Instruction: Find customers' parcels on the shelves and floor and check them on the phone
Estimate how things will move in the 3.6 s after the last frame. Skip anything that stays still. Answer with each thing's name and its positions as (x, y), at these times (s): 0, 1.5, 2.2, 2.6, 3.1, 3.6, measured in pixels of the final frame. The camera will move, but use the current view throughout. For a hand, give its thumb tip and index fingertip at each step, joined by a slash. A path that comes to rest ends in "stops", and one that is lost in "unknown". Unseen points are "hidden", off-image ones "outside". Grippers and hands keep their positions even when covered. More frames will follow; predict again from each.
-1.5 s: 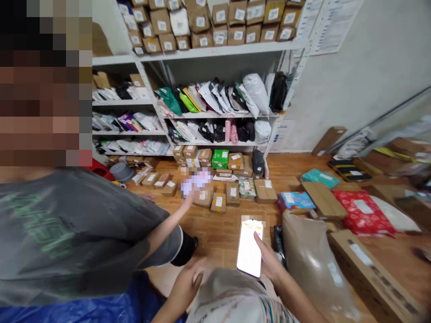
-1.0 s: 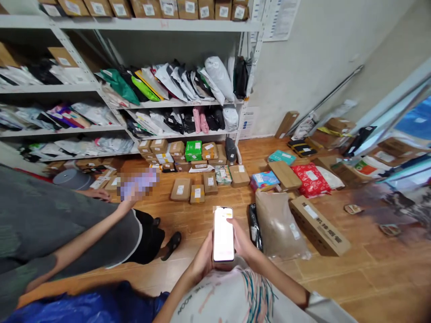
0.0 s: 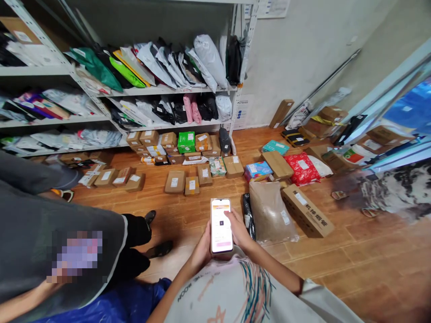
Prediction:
left hand: (211, 223)/(216, 215) (216, 245)/(215, 213) (217, 248)/(212, 213) (216, 231)/(209, 215) (218, 246)/(214, 213) (214, 247)/(212, 213)
right hand: (224, 212)/(222, 211) (228, 232)/(223, 218) (223, 234)/(221, 219) (226, 232)/(220, 217) (226, 218)/(222, 217) (232, 219)/(229, 207)

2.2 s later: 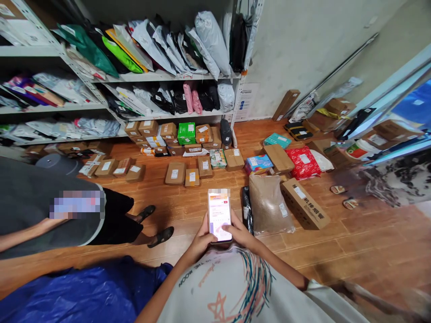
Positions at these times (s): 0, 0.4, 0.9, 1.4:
left hand: (216, 240)/(212, 206) (215, 223)/(209, 207) (217, 239)/(214, 205) (213, 239)/(211, 206)
right hand: (223, 226)/(221, 212) (226, 224)/(219, 210) (226, 211)/(221, 209) (232, 212)/(229, 200)

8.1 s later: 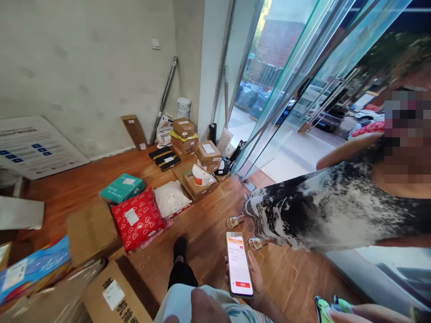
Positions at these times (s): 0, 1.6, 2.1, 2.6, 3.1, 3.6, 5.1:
smartphone: (238, 263) hidden hidden (184, 149) (203, 135) (193, 134) (192, 154)
long blue parcel: hidden (237, 147) (238, 127) (250, 103) (211, 142) (200, 127) (177, 152)
right hand: (245, 249)/(229, 252) (240, 142)/(242, 143) (244, 124)/(244, 124) (251, 79)/(253, 86) (201, 84)/(196, 94) (204, 152)/(203, 123) (188, 163)/(184, 157)

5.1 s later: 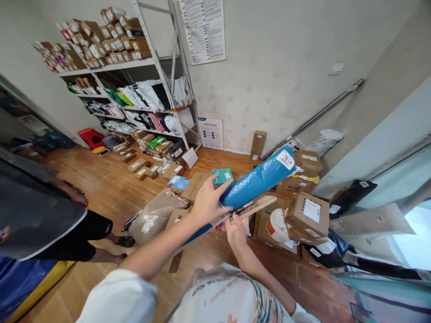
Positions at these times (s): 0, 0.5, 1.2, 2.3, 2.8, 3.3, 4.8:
smartphone: (248, 210) (258, 211) (245, 228) (234, 238) (232, 234) (233, 229) (232, 225)
long blue parcel: (232, 198) (206, 215) (201, 221) (203, 226) (203, 226) (204, 222) (203, 218)
left hand: (231, 213)/(229, 185) (191, 229)/(197, 207) (182, 242)/(191, 214) (182, 246)/(194, 216) (182, 243)/(194, 216) (183, 237)/(195, 211) (183, 232)/(195, 208)
right hand: (234, 214)/(240, 205) (236, 226)/(250, 213) (256, 232)/(249, 214) (237, 249)/(239, 220) (233, 258)/(235, 220) (233, 250)/(235, 216) (233, 247)/(235, 214)

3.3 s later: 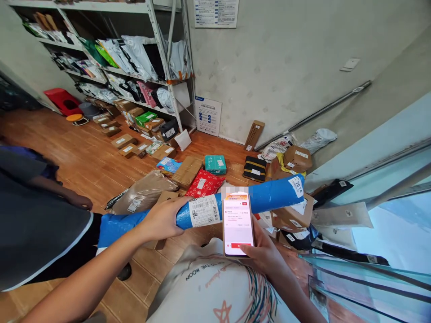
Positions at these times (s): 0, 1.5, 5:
smartphone: (238, 223) (237, 219) (264, 223)
left hand: (180, 227)/(194, 200) (181, 222)/(194, 196) (257, 241)/(255, 207)

